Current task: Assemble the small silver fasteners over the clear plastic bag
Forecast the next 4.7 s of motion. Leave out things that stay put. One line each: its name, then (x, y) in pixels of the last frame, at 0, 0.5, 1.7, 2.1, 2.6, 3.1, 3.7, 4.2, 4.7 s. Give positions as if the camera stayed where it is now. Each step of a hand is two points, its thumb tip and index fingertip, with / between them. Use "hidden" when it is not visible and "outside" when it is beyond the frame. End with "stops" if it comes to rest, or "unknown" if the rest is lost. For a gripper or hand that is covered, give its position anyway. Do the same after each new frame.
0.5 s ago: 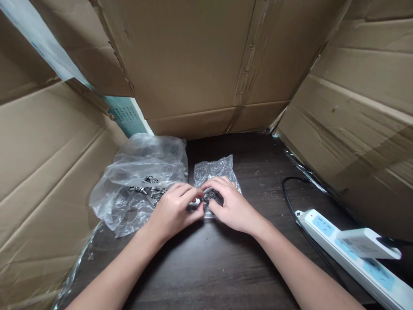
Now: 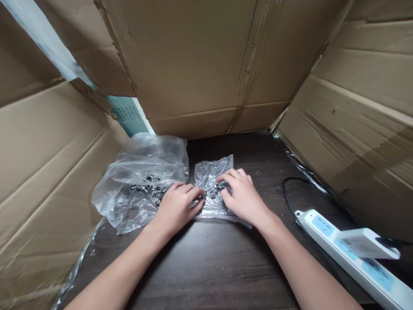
small silver fastener: hidden hidden (208, 194) (208, 194) (206, 192) (206, 193) (222, 183) hidden hidden
left hand: (202, 198)/(202, 196) (197, 198)/(207, 191) (208, 201)/(212, 190) (206, 201)/(210, 192) stops
right hand: (226, 189)/(216, 184) (224, 188)/(219, 186) (211, 195)/(209, 198) (210, 193)/(210, 200) (214, 195)/(206, 189) (211, 190)/(209, 197) (227, 179)/(224, 183) (218, 193)/(212, 191) (215, 190)/(214, 193)

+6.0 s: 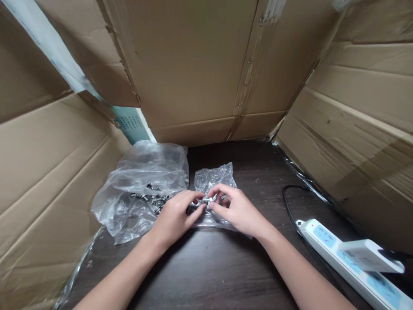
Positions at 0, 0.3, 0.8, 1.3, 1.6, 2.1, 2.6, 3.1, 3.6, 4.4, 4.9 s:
right hand: (210, 204)/(208, 200) (211, 203)/(208, 199) (210, 200)/(207, 203) (211, 201)/(207, 201) (211, 202)/(206, 201) (208, 200)/(204, 199) (211, 203)/(211, 208) (210, 204)/(205, 198) (212, 208)/(208, 198) (213, 209)/(212, 208) (210, 209)/(210, 206)

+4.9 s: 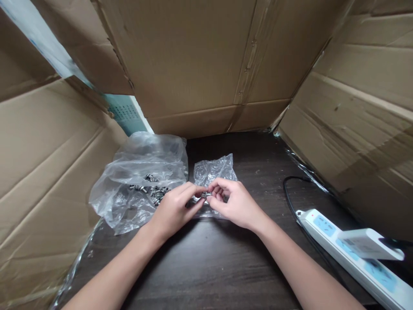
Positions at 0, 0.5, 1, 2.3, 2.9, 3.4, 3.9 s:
left hand: (203, 199)/(208, 191) (201, 194)/(206, 178) (204, 192)/(207, 182) (203, 198)/(205, 192) stops

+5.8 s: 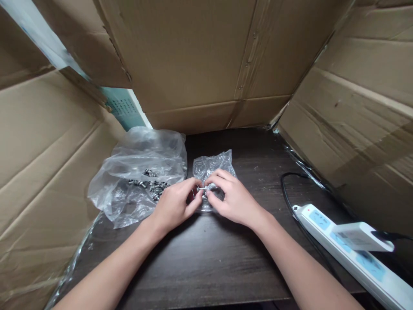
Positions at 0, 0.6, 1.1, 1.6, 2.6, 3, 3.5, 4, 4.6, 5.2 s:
small silver fastener: (203, 189) (204, 189) (204, 188) (204, 189) (204, 191) (204, 192) (211, 185) hidden hidden hidden
left hand: (200, 192)/(202, 189) (200, 193)/(202, 190) (200, 192)/(203, 187) (201, 192)/(203, 187) (202, 195)/(204, 190) (203, 195)/(204, 191) (203, 196)/(207, 179) (201, 196)/(203, 186) stops
right hand: (209, 192)/(203, 189) (209, 192)/(205, 190) (207, 191)/(204, 190) (209, 190)/(204, 190) (210, 192)/(207, 195) (209, 192)/(206, 196) (216, 184)/(213, 187) (217, 194)/(215, 195) (228, 179)/(223, 175) (222, 179)/(219, 179)

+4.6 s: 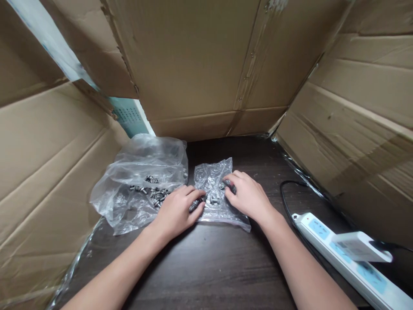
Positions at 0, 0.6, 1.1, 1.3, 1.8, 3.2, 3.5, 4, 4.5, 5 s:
right hand: (229, 187)/(223, 182) (223, 186)/(219, 186) (209, 196)/(206, 194) stops

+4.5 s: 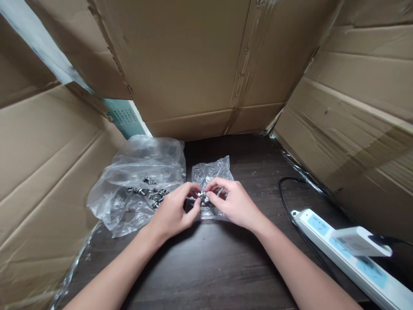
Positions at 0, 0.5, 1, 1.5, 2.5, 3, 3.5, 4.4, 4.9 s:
right hand: (208, 192)/(205, 194) (207, 193)/(204, 195) (207, 193)/(204, 195) (209, 191)/(206, 193) (208, 193)/(202, 192) (206, 191)/(203, 195) (207, 187)/(208, 196) (207, 193)/(208, 200) (206, 191)/(211, 203)

